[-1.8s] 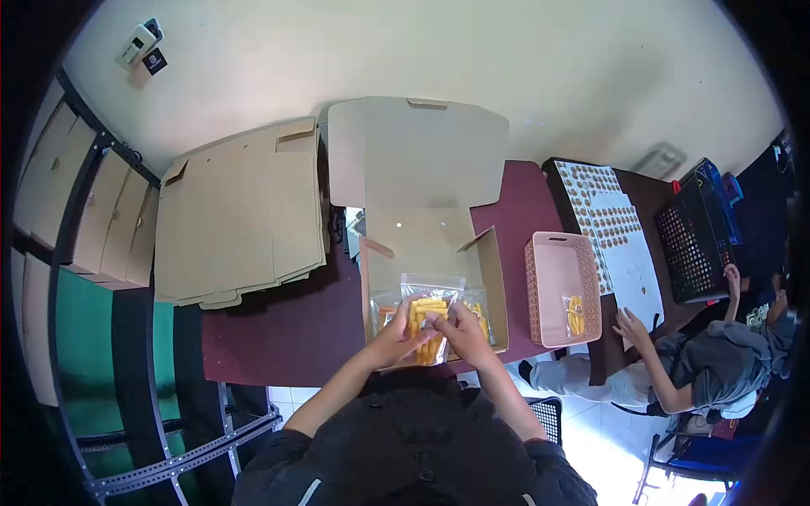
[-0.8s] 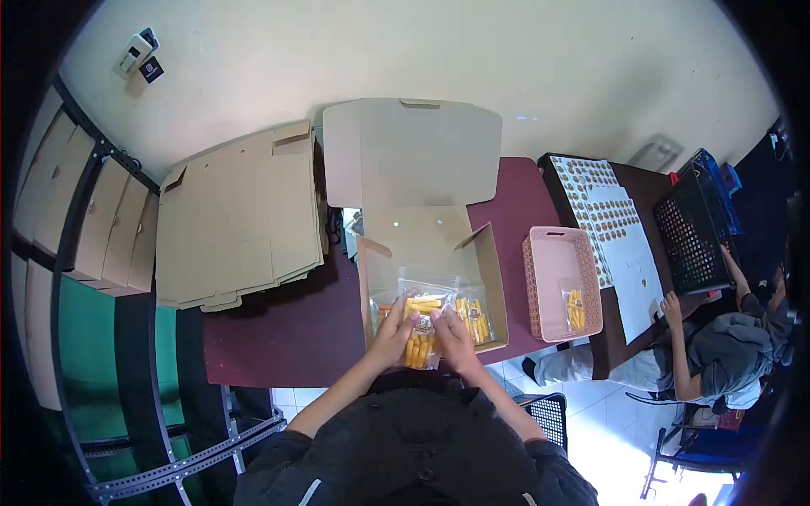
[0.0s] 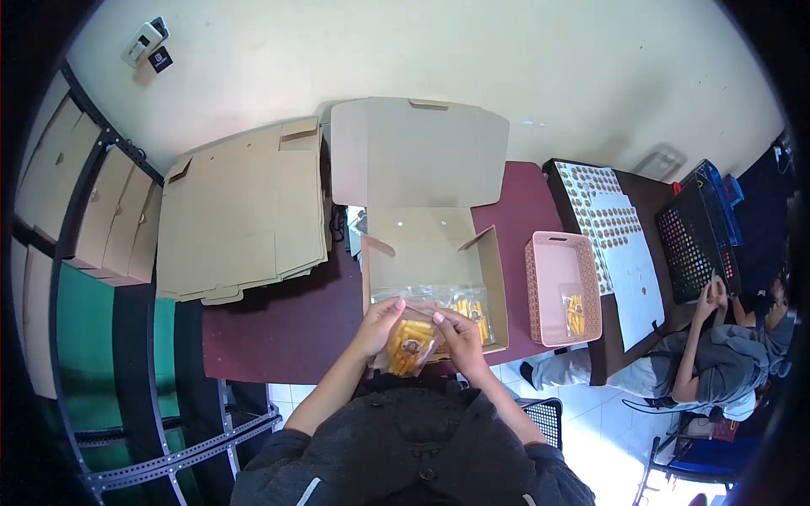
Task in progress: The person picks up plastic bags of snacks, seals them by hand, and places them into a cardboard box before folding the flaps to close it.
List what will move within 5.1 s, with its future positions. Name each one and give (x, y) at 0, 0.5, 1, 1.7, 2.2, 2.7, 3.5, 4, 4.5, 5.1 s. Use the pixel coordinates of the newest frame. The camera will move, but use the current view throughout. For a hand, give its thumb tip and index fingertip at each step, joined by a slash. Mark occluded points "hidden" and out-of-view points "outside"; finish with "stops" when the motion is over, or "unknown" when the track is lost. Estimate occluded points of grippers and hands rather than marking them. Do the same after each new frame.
clear bag of yellow snack sticks: (413, 342) (429, 321) (420, 324) (429, 322) (417, 299) (404, 263) stops
clear bag of yellow snack sticks: (573, 312) (573, 312) (573, 312) (573, 312) (573, 312) (573, 312) (573, 312) (573, 312) (557, 304) (553, 291)
left hand: (408, 304)/(420, 305) (433, 329)/(428, 300) (410, 307)/(415, 298) (408, 321)/(396, 272) (390, 305)/(391, 296) (404, 290)/(396, 265) (403, 292)/(389, 262) (554, 312)/(564, 289) (562, 307)/(545, 297) (558, 292)/(556, 281)
right hand: (434, 320)/(426, 316) (432, 316)/(440, 294) (438, 309)/(438, 305) (457, 305)/(447, 305) (453, 307)/(452, 304) (434, 267)/(434, 266) (432, 269)/(441, 244) (574, 290)/(575, 276) (567, 314)/(568, 306) (558, 297)/(550, 288)

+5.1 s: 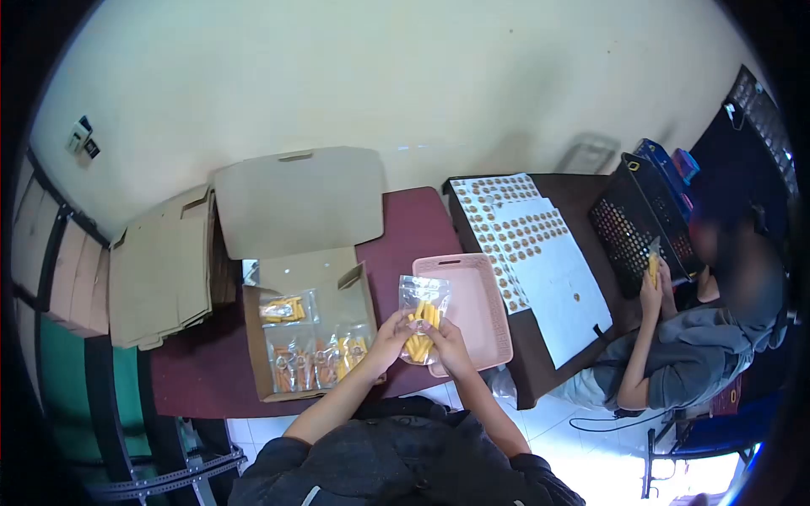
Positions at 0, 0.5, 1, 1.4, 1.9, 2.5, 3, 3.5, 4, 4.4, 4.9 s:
clear bag of yellow snack sticks: (423, 321) (345, 337) (306, 352) (298, 345) (303, 352) (298, 375) (293, 353) (299, 363) (285, 368) (285, 371) (298, 360)
left hand: (415, 323)/(418, 311) (336, 343)/(334, 328) (305, 372)/(295, 347) (292, 359)/(291, 334) (294, 373)/(287, 337) (275, 345)/(288, 349) (280, 356)/(278, 326) (279, 346)/(286, 337) (258, 336)/(271, 335) (254, 335)/(271, 341) (272, 345)/(277, 345)
right hand: (424, 327)/(420, 318) (345, 336)/(340, 336) (290, 357)/(292, 338) (284, 347)/(284, 329) (299, 328)/(301, 329) (302, 353)/(300, 356) (284, 343)/(282, 329) (293, 346)/(298, 339) (284, 343)/(283, 337) (295, 341)/(294, 349) (292, 343)/(290, 335)

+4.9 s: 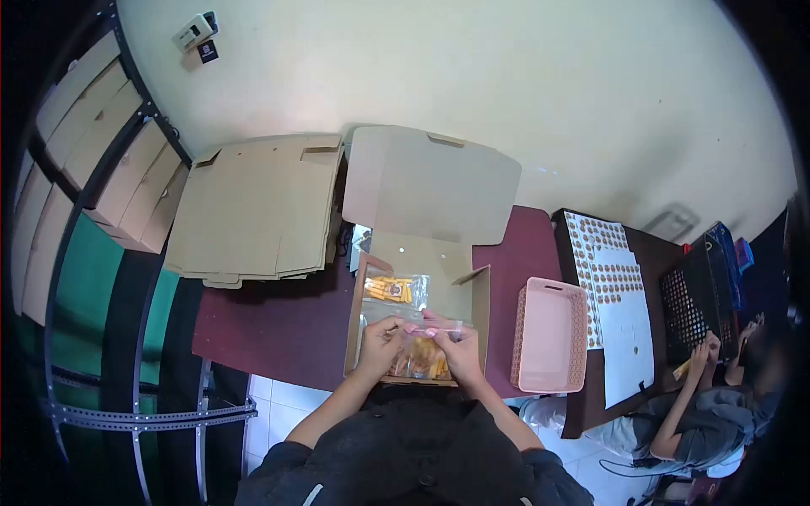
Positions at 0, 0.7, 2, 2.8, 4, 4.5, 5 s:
clear bag of yellow snack sticks: (424, 348) (403, 349) (411, 331) (405, 336) (405, 328) (403, 326) (425, 314)
left hand: (410, 328)/(414, 329) (388, 325)/(394, 321) (398, 325)/(406, 314) (378, 312)/(371, 293) (409, 334)/(400, 305) (408, 333)/(390, 291) (387, 316)/(378, 300)
right hand: (432, 331)/(428, 322) (422, 332)/(410, 332) (426, 325)/(420, 319) (419, 360)/(416, 355) (421, 354)/(411, 346) (418, 354)/(410, 350) (445, 332)/(442, 325)

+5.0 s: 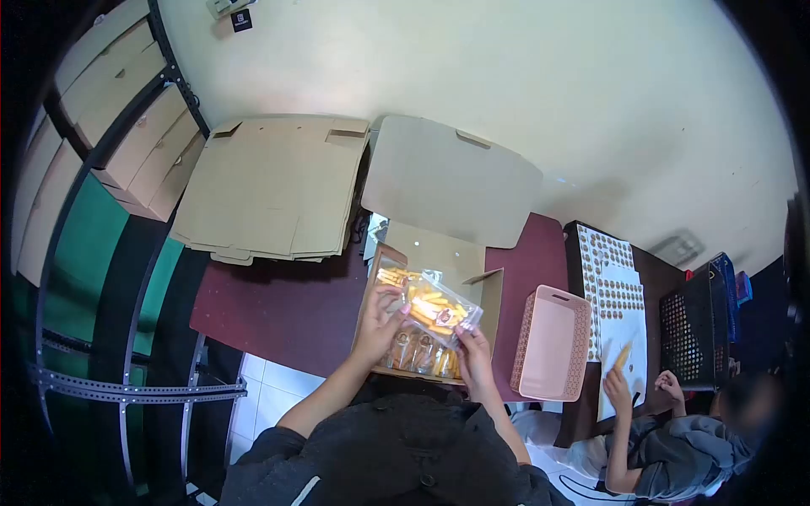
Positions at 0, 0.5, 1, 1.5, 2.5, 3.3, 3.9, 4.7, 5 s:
clear bag of yellow snack sticks: (439, 310) (442, 320) (466, 309) (459, 302) (454, 297) stops
clear bag of yellow snack sticks: (623, 355) (623, 355) (623, 355) (623, 355) (623, 355) (588, 365) (591, 342) (573, 332) (548, 349)
left hand: (406, 308)/(397, 292) (410, 313)/(404, 312) (432, 326)/(426, 296) (409, 314)/(410, 287) (418, 319)/(423, 296) (536, 375)/(535, 370) (544, 346)/(537, 344) (487, 332)/(482, 318) (472, 338)/(463, 321)
right hand: (458, 329)/(455, 322) (461, 336)/(461, 331) (487, 320)/(498, 312) (471, 320)/(469, 299) (479, 323)/(480, 306) (553, 376)/(559, 370) (540, 357)/(546, 350) (503, 332)/(485, 324) (477, 337)/(468, 327)

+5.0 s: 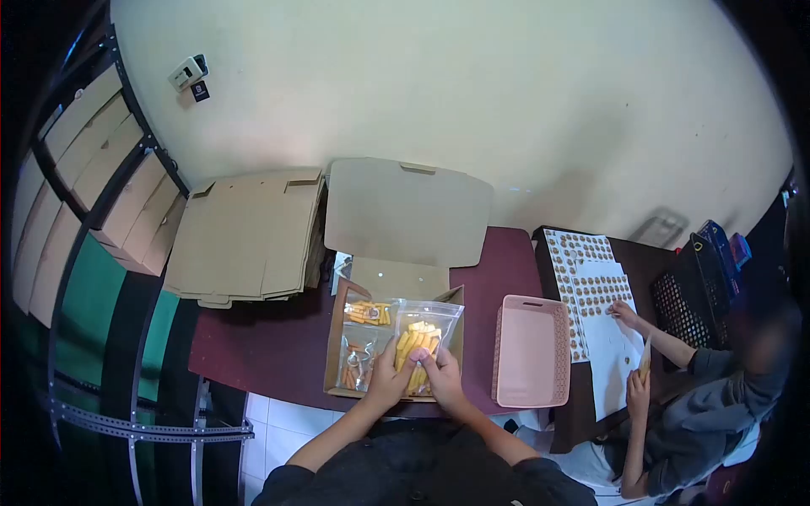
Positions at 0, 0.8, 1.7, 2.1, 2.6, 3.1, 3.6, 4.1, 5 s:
clear bag of yellow snack sticks: (421, 345) (381, 337) (377, 363) (385, 338) (382, 350) (384, 352) (362, 349) (369, 349) (366, 329)
left hand: (415, 352)/(408, 338) (381, 353)/(365, 316) (376, 339)/(379, 337) (363, 328)/(368, 310) (374, 341)/(381, 336) (373, 344)/(375, 333) (348, 322)/(344, 300) (365, 336)/(359, 306) (346, 322)/(350, 303)
right hand: (423, 351)/(416, 343) (389, 339)/(389, 337) (398, 340)/(394, 341) (408, 333)/(401, 327) (392, 340)/(395, 331) (403, 342)/(397, 339) (386, 342)/(381, 343) (382, 339)/(381, 338) (396, 333)/(384, 323)

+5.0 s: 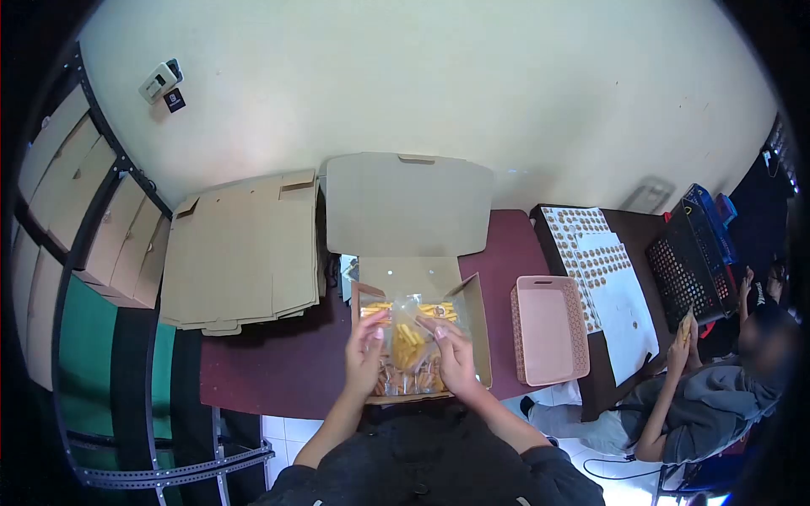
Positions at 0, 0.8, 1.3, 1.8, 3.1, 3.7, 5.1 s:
clear bag of yellow snack sticks: (406, 335) (433, 378) (424, 335) (432, 340) (463, 348) (478, 325) (515, 335)
left hand: (382, 331)/(380, 310) (405, 348)/(423, 342) (424, 345)/(413, 324) (423, 347)/(419, 328) (449, 363)/(450, 350) (402, 375)/(403, 349) (440, 381)/(445, 357)
right hand: (438, 334)/(421, 325) (453, 338)/(443, 339) (440, 341)/(448, 313) (441, 342)/(434, 334) (489, 316)/(478, 322) (484, 321)/(483, 313) (521, 332)/(520, 326)

